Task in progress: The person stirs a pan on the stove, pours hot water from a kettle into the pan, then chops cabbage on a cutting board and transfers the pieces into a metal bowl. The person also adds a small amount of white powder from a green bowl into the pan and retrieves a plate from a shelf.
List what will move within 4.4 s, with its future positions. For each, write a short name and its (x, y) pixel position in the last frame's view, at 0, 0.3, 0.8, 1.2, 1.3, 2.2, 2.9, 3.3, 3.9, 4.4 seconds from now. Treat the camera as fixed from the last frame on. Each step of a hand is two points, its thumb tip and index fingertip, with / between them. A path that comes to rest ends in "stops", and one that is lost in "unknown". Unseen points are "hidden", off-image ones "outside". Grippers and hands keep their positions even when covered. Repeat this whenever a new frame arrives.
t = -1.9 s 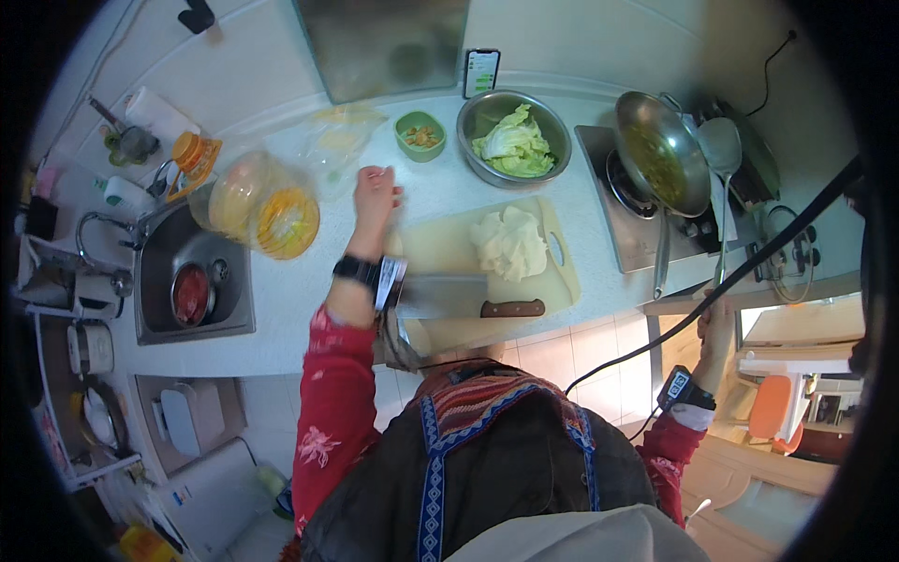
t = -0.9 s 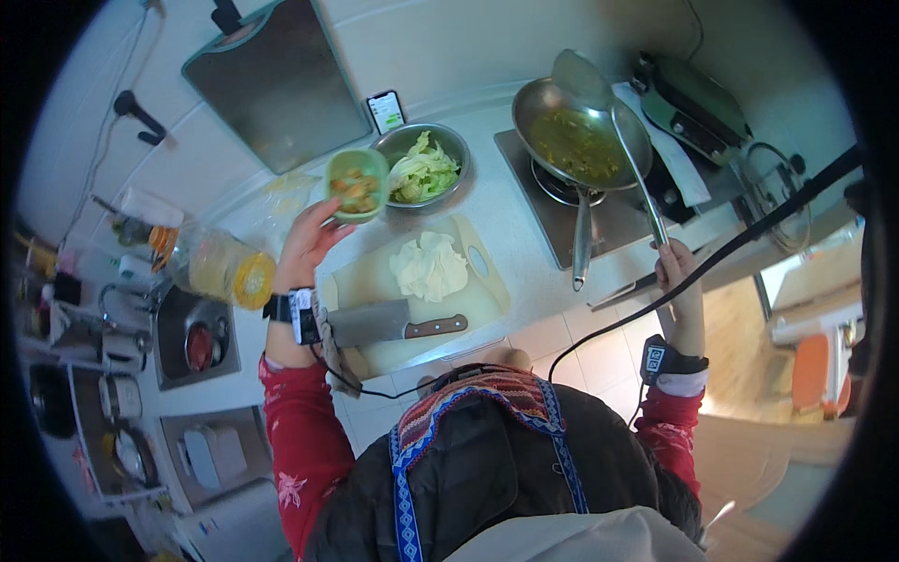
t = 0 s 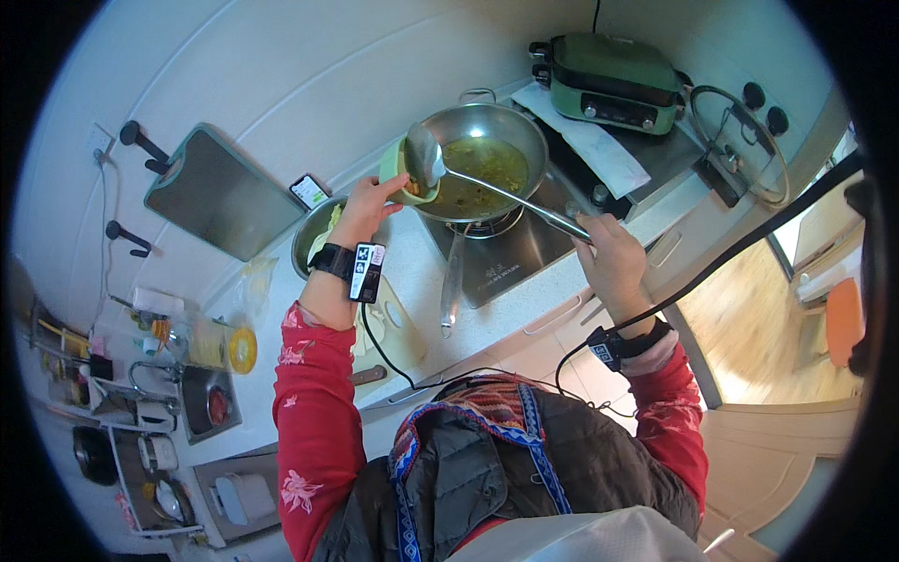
small green bowl: (409, 171) (417, 171) (433, 162) (412, 149) (412, 153) (265, 358) (218, 426) (204, 398) (252, 372) (229, 374)
long metal spatula: (492, 188) (543, 186) (564, 183) (568, 173) (565, 171) (499, 194) stops
chopped ginger and garlic: (414, 184) (427, 175) (453, 197) (453, 197) (453, 197) hidden hidden hidden hidden hidden
left hand: (405, 177)/(399, 180) (420, 183)/(399, 171) (415, 184)/(419, 152) (408, 166)/(399, 155) (398, 166)/(399, 164) (267, 379)/(274, 370) (225, 438)/(235, 433) (208, 406)/(217, 403) (250, 380)/(254, 375) (220, 393)/(222, 391)
right hand: (583, 239)/(585, 220) (610, 243)/(615, 227) (628, 245)/(635, 229) (636, 238)/(642, 224) (632, 237)/(639, 223) (567, 213)/(573, 197) (468, 194)/(479, 160) (280, 320)/(273, 296) (269, 415)/(268, 405) (348, 379)/(349, 368)

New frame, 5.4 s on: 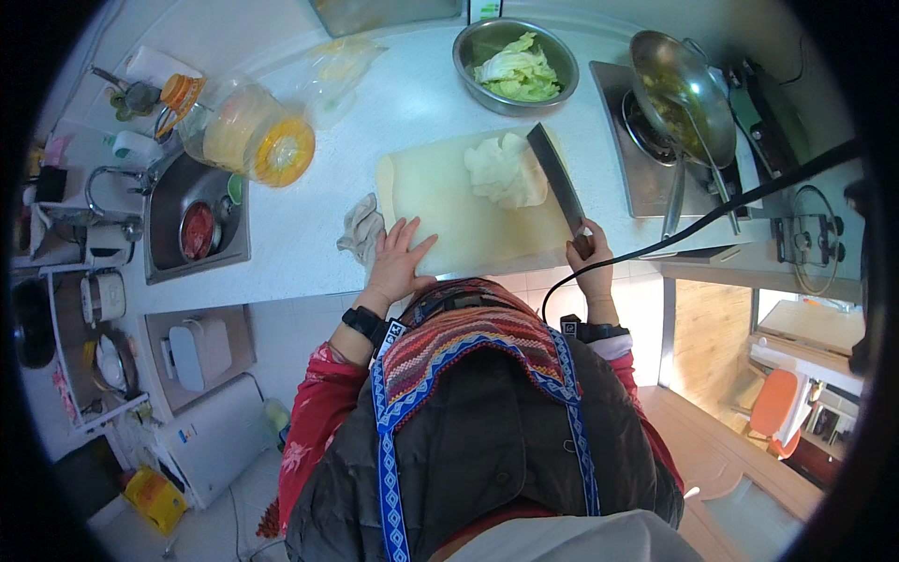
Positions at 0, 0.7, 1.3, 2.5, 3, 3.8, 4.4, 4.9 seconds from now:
cleaver with wooden handle: (560, 187) (572, 190) (582, 194) (584, 222) (585, 212) (517, 177) (472, 210) (485, 216)
grey dishcloth: (361, 232) (361, 232) (313, 179) stops
pale cabbage heart: hidden hidden hidden (495, 55) (489, 21) (447, 184) stops
left hand: (432, 281)/(437, 238) (424, 262)/(423, 229) (311, 189)/(292, 169) (496, 61)/(485, 46) (479, 25)/(470, 18) (443, 214)/(439, 173) (456, 240)/(442, 217) (461, 237)/(444, 219)
right hand: (568, 246)/(583, 221) (576, 244)/(585, 229) (593, 246)/(599, 231) (600, 270)/(607, 257) (600, 261)/(608, 248) (553, 226)/(549, 212) (516, 241)/(516, 226) (522, 252)/(523, 240)

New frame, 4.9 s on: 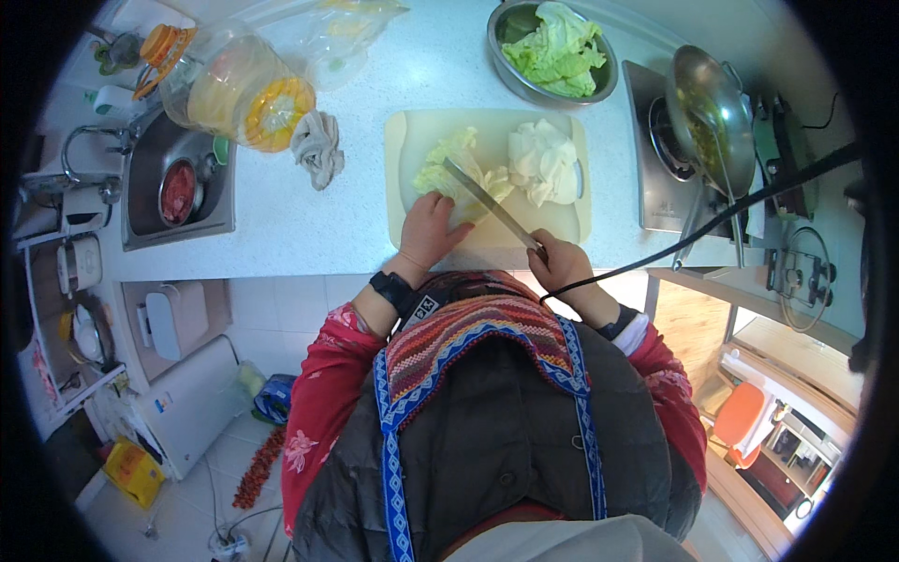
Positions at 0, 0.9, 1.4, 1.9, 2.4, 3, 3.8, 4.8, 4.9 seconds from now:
cleaver with wooden handle: (493, 205) (477, 200) (535, 186) (515, 184) (496, 190) (492, 178) (478, 191) (468, 200) (467, 200)
pale cabbage heart: (457, 171) (438, 174) (465, 158) (464, 189) (470, 188) (467, 189) (467, 187) stops
left hand: (467, 226)/(451, 205) (423, 229)/(408, 208) (456, 158)/(448, 121) (462, 204)/(444, 168) (471, 199)/(472, 192) (474, 199)/(473, 193) (471, 205)/(471, 197) (455, 213)/(459, 203) (455, 212)/(459, 203)
right hand: (531, 252)/(533, 238) (519, 237)/(524, 233) (558, 238)/(562, 235) (542, 230)/(547, 226) (537, 231)/(539, 227) (529, 225)/(531, 222) (516, 232)/(519, 233) (509, 238)/(512, 239) (507, 236)/(512, 238)

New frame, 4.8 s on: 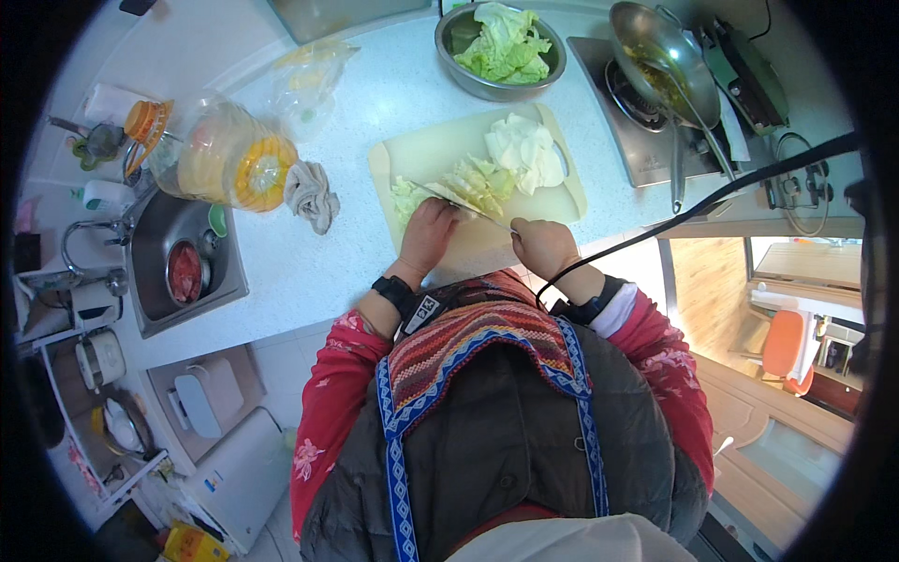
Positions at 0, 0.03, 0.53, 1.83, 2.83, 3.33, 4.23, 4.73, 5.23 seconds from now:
cleaver with wooden handle: (464, 208) (463, 208) (466, 194) (453, 191) (449, 198) (447, 204) (515, 168) (554, 163) (541, 158)
pale cabbage heart: (458, 191) (457, 191) (462, 186) (470, 184) (467, 184) (467, 184) (462, 187) (457, 185) (426, 158)
left hand: (455, 224)/(456, 213) (455, 223)/(456, 213) (448, 218)/(449, 204) (433, 218)/(432, 210) (437, 218)/(438, 209) (432, 219)/(433, 211) (425, 161)/(410, 136) (502, 223)/(515, 194) (452, 187)/(454, 173)
right hand: (512, 232)/(516, 233) (510, 231)/(515, 232) (511, 227)/(516, 230) (494, 223)/(500, 226) (493, 227)/(501, 229) (493, 230)/(501, 231) (537, 213)/(543, 218) (571, 208)/(574, 214) (568, 201)/(569, 205)

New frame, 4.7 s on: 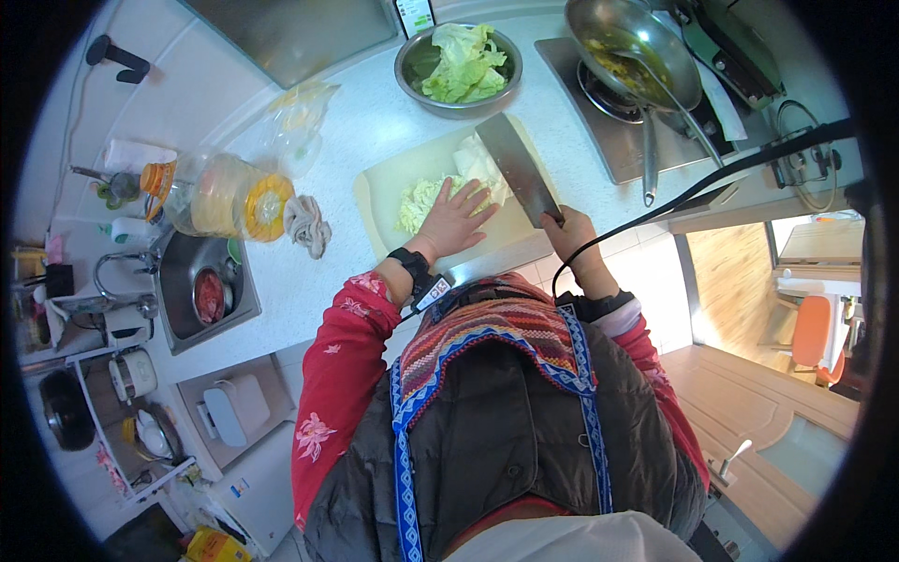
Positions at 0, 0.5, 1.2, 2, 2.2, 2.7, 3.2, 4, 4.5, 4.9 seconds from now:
cleaver with wooden handle: (521, 171) (509, 168) (519, 177) (548, 186) (541, 177) (545, 193) (556, 197) (546, 170) (518, 174) (532, 186)
pale cabbage heart: (433, 204) (403, 182) (408, 198) stops
large bunch of cabbage leaves: (465, 65) (465, 65) (469, 58) (453, 13) (422, 11) (463, 73) (461, 72) (339, 72) (308, 168) (333, 155)
left hand: (482, 235)/(491, 206) (432, 205)/(433, 193) (464, 78)/(441, 67) (441, 30)/(439, 26) (410, 26)/(407, 19) (483, 99)/(436, 53) (443, 86)/(426, 60) (316, 80)/(300, 63) (298, 180)/(276, 166) (327, 174)/(310, 141)
right hand: (542, 214)/(549, 219) (538, 208)/(544, 211) (546, 215)/(553, 223) (568, 226)/(574, 235) (564, 216)/(571, 225) (568, 231)/(574, 240) (573, 237)/(579, 245) (569, 207)/(574, 215) (551, 207)/(557, 212) (558, 219)/(568, 227)

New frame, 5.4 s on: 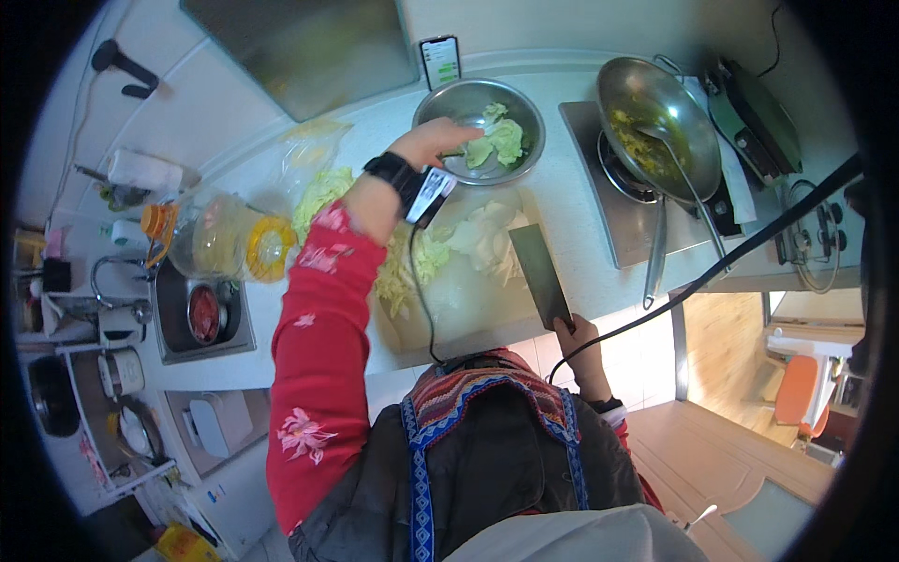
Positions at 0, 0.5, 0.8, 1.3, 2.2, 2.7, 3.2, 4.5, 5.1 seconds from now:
cleaver with wooden handle: (542, 280) (560, 292) (558, 290) (557, 280) (549, 272) (566, 268) (534, 257) (454, 276) (481, 272)
steel mixing bowl: (479, 132) (479, 132) (479, 132) (479, 132) (479, 132) (434, 130) (229, 319) (143, 328) (143, 337)
small handful of cabbage leaves: (496, 139) (498, 142) (500, 146) (439, 116) hidden hidden hidden hidden hidden
left hand: (479, 136)/(468, 131) (512, 140)/(468, 119) (502, 163)/(494, 134) (448, 123)/(444, 96) (444, 156)/(436, 171) (392, 186)/(391, 194) (235, 374)/(238, 366) (164, 360)/(135, 356) (166, 366)/(141, 370)
right hand: (557, 320)/(561, 327) (566, 331)/(565, 339) (565, 331)/(564, 339) (568, 321)/(572, 327) (568, 312)/(571, 316) (582, 308)/(585, 313) (556, 298)/(559, 306) (477, 319)/(483, 327) (502, 316)/(505, 322)

